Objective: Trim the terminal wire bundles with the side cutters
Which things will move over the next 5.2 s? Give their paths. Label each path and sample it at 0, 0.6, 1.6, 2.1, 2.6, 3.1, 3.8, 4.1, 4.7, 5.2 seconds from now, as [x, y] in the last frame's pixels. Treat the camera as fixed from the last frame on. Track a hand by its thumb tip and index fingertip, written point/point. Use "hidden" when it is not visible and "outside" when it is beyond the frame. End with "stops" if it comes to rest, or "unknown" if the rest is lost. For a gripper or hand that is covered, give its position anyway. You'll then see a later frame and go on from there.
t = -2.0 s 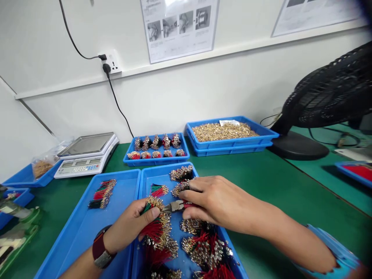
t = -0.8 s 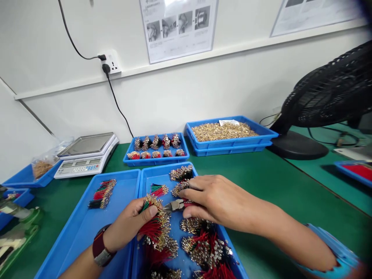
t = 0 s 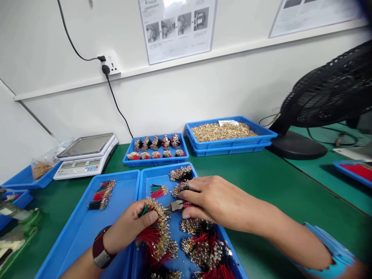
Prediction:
right hand: [181, 214]/[190, 205] [183, 217]/[184, 204] [182, 223]/[190, 211] [181, 216]/[187, 204] [181, 221]/[190, 211] [181, 217]/[181, 201] [181, 219]/[191, 210] [180, 212]/[191, 204] [179, 214]/[184, 202] [181, 217]/[190, 208]

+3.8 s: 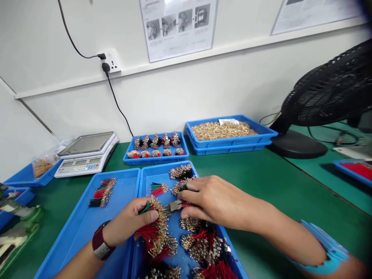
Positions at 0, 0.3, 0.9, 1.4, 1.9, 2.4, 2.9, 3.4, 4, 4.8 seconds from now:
large red, green and black wire bundle: [153, 225] [154, 225] [151, 227] [154, 223] [154, 224] [155, 225] [152, 227] [152, 229] [152, 233] [154, 227]
right hand: [181, 216]/[191, 207] [180, 209]/[190, 201] [179, 211]/[184, 199] [180, 214]/[190, 206] [179, 213]/[188, 203] [180, 214]/[187, 205] [181, 214]/[190, 205] [180, 213]/[181, 199] [179, 221]/[188, 208] [181, 211]/[189, 202]

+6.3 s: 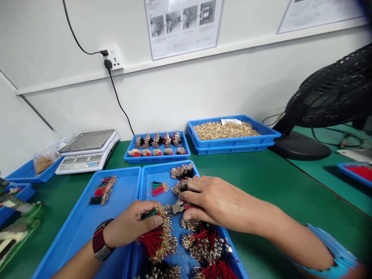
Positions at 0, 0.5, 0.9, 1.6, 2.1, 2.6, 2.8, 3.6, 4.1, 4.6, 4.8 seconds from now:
large red, green and black wire bundle: [156, 230] [157, 230] [157, 229] [156, 221] [156, 223] [153, 234] stops
left hand: [165, 217]/[166, 225] [165, 216]/[166, 224] [165, 214]/[169, 220] [163, 202]/[157, 217] [163, 204]/[159, 217] [164, 211]/[160, 222] [165, 213]/[161, 224] [164, 212]/[162, 222] [166, 217]/[163, 228] [164, 213]/[166, 221] [164, 216]/[169, 220]
right hand: [182, 220]/[188, 206] [184, 219]/[193, 209] [183, 212]/[191, 202] [182, 208]/[192, 201] [181, 219]/[190, 210] [181, 221]/[189, 206] [181, 223]/[188, 209] [182, 213]/[188, 202] [183, 220]/[188, 206] [184, 219]/[192, 209] [185, 212]/[192, 204]

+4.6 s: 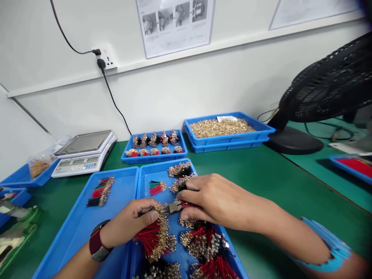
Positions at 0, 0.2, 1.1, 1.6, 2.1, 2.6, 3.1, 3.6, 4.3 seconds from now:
red-handled side cutters: [180, 206] [180, 200] [179, 204] [178, 206] [179, 209] [178, 213] [177, 213] [182, 203] [205, 178]
large red, green and black wire bundle: [152, 232] [152, 233] [151, 238] [149, 241] [149, 246] [145, 251] [145, 249] [126, 228] [118, 216]
left hand: [161, 212]/[163, 220] [160, 215]/[166, 219] [160, 218]/[167, 222] [160, 218]/[164, 230] [160, 226]/[169, 230] [159, 231]/[170, 236] [158, 230]/[169, 234] [137, 200]/[145, 210] [130, 189]/[137, 198]
right hand: [180, 217]/[189, 207] [181, 211]/[189, 202] [180, 215]/[186, 203] [180, 221]/[184, 207] [180, 223]/[183, 206] [179, 226]/[181, 210] [177, 224]/[186, 212] [181, 209]/[192, 204] [205, 181]/[199, 176]

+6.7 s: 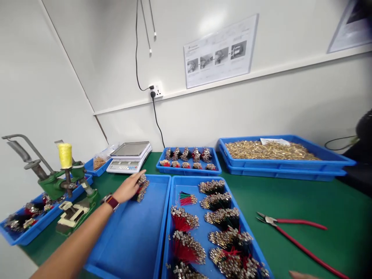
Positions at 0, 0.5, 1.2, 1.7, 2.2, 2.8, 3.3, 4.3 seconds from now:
small red and green wire bundle: [188, 198] [188, 198] [188, 198] [190, 199] [191, 191] [186, 182] [173, 173] [176, 184]
left hand: [145, 186]/[151, 180] [146, 184]/[146, 180] [180, 188]/[183, 188] [197, 201]/[196, 196] [200, 190]/[198, 189] [197, 184]/[194, 175] [179, 169]/[182, 170] [184, 178]/[187, 181]

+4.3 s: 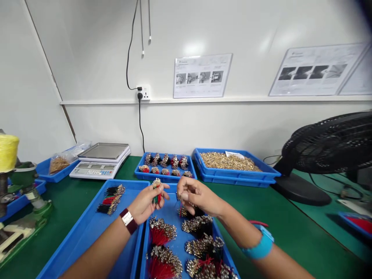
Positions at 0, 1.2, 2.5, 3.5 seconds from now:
small red and green wire bundle: [158, 192] [175, 207] [175, 209] [169, 209]
left hand: [166, 186]/[169, 188] [188, 214]/[182, 222] [189, 214]/[178, 231] [178, 208]/[182, 229]
right hand: [176, 196]/[177, 196] [179, 205]/[178, 208] [179, 210]/[166, 190] [175, 204]/[170, 201]

